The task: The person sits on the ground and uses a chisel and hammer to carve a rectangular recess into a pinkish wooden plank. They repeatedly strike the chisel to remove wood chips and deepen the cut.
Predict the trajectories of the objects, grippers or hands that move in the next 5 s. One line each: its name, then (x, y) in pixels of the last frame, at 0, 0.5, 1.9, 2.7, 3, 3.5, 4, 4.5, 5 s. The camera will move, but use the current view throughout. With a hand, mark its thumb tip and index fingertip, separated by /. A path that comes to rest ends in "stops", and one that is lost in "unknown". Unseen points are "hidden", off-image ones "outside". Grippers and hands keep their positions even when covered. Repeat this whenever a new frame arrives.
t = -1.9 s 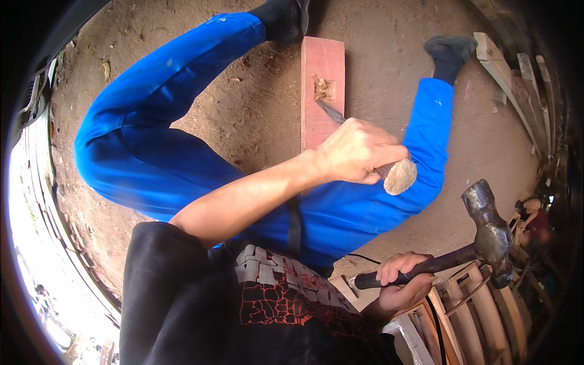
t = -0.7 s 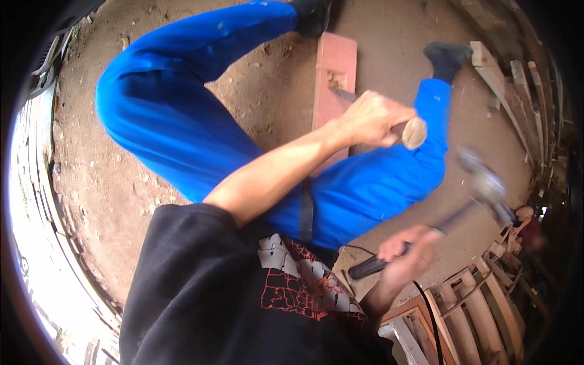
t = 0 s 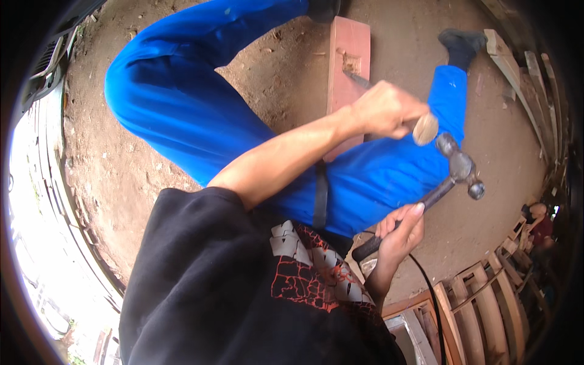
wood-handled chisel: (388, 101) (377, 122) (388, 130) (382, 20) (376, 16) (382, 19) (388, 24) (384, 22) (374, 18)
ball-peen hammer: (426, 203) (418, 198) (408, 172) (403, 170) (413, 154) hidden (443, 269) (393, 211) (520, 69)
left hand: (407, 131)/(414, 123) (389, 160)/(400, 149) (414, 163)/(413, 163) (404, 0)/outside outside (405, 4)/(406, 4) (406, 9)/(409, 9) (408, 9)/(410, 8) (399, 6)/(398, 7)
right hand: (422, 203)/(400, 217) (419, 201)/(397, 212) (409, 176)/(393, 188) (407, 166)/(392, 181) (414, 148)/(405, 148) unknown

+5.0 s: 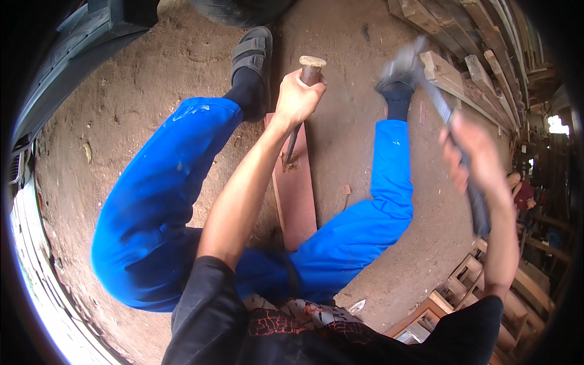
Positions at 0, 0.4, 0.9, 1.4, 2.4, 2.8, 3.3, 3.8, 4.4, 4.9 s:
wood-handled chisel: (300, 109) (304, 111) (314, 116) (305, 112) (294, 107) (296, 108) (309, 115) (314, 119) (287, 112) (260, 173)
ball-peen hammer: (452, 128) (408, 48) (441, 44) (409, 85) (372, 182) (435, 126) (432, 109) (426, 84) (356, 174) (325, 177)
left hand: (322, 88)/(322, 87) (323, 84)/(318, 87) (324, 86)/(320, 91) (326, 88)/(322, 90) (304, 81)/(308, 80) (312, 83)/(311, 82) (327, 88)/(325, 92) (333, 89)/(329, 94) (318, 101)/(320, 98) (288, 174)/(283, 162)
right hand: (457, 117)/(446, 143) (396, 32)/(414, 62) (403, 15)/(408, 34) (384, 57)/(397, 79) (375, 181)/(373, 196) (433, 107)/(425, 128) unknown

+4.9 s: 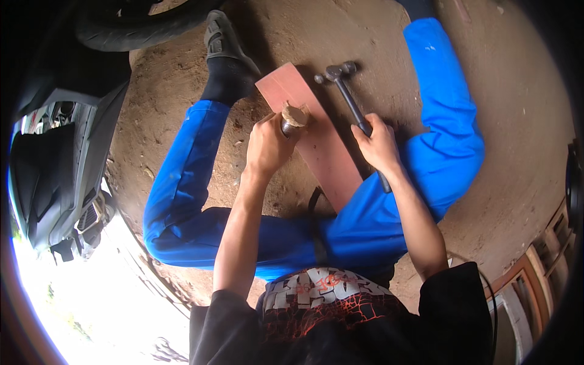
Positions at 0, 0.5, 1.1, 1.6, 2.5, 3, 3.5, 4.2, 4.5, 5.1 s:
wood-handled chisel: (269, 141) (275, 148) (274, 150) (279, 148) (282, 143) (251, 136) (277, 133) (272, 129) (263, 117) (270, 100)
left hand: (300, 132)/(291, 121) (297, 133)/(295, 121) (291, 138)/(290, 132) (286, 141)/(289, 131) (298, 135)/(293, 125) (273, 125)/(266, 127) (291, 136)/(290, 127) (282, 134)/(295, 125) (283, 133)/(285, 118) (241, 51)/(254, 88)
right hand: (354, 128)/(364, 121) (352, 130)/(361, 125) (350, 131)/(359, 124) (351, 132)/(358, 125) (351, 128)/(358, 120) (349, 129)/(356, 124) (350, 130)/(357, 127) (349, 130)/(355, 126) (348, 131)/(354, 131) (349, 127)/(356, 126)

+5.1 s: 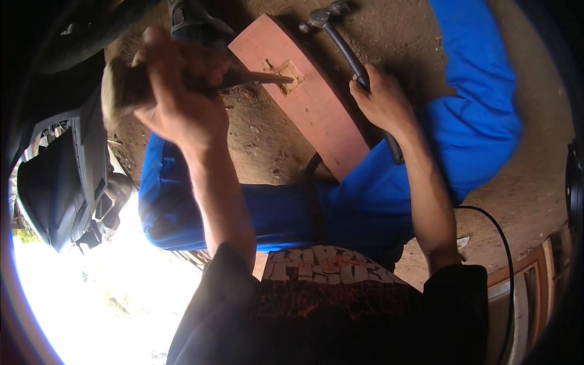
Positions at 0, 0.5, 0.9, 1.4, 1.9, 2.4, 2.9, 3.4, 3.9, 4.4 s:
wood-handled chisel: (205, 80) (214, 43) (209, 50) (212, 38) (228, 31) (221, 34) (217, 40) (216, 38) (225, 25) (236, 22)
left hand: (146, 39)/(181, 71) outside/(191, 8) outside/(182, 19) outside/(193, 12) outside/(209, 0) outside/(200, 10) outside/(190, 15) outside/(187, 15) outside outside
right hand: (353, 81)/(364, 79) (357, 80)/(368, 81) (358, 82)/(370, 83) (361, 83)/(372, 84) (361, 77)/(371, 78) (359, 81)/(374, 84) (358, 81)/(372, 84) (356, 83)/(370, 84) (356, 81)/(369, 83) (339, 20)/(369, 11)

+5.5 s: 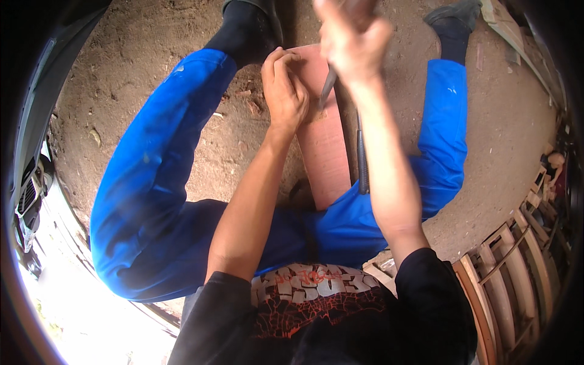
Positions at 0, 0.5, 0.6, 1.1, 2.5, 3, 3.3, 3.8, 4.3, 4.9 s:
wood-handled chisel: (345, 47) (347, 52) (348, 54) (350, 55) (342, 62) (332, 61) (342, 70) (367, 71) (352, 70) (405, 97)
right hand: outside/(348, 8) (322, 0)/(334, 26) outside/(342, 17) outside/(343, 25) outside/(339, 17) outside/(339, 15) (337, 2)/(345, 22) (365, 2)/(371, 23) (354, 10)/(360, 32) (435, 62)/(424, 76)

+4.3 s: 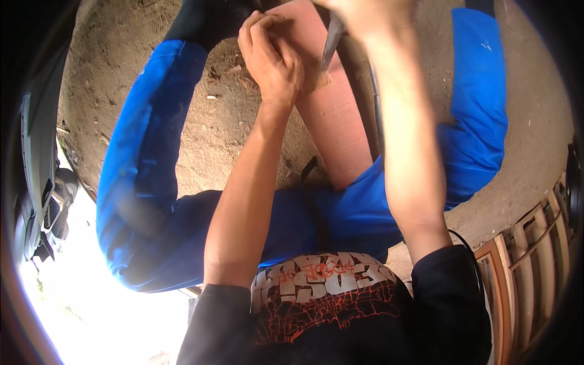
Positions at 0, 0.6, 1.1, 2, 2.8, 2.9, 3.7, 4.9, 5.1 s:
wood-handled chisel: (338, 18) (421, 48) (432, 117) (429, 118) (417, 67) (404, 42) (326, 4) (287, 23) (277, 29)
left hand: (277, 35)/(279, 14) (270, 37)/(275, 19) (272, 35)/(275, 18) (274, 33)/(276, 17) (275, 20)/(273, 12) outside outside outside outside
right hand: outside outside/(443, 16) (476, 113)/(451, 92) (462, 112)/(448, 95) (423, 38)/(412, 35) (398, 15)/(385, 16) (374, 84)/(383, 79) (364, 85)/(369, 86) (363, 85)/(368, 86)

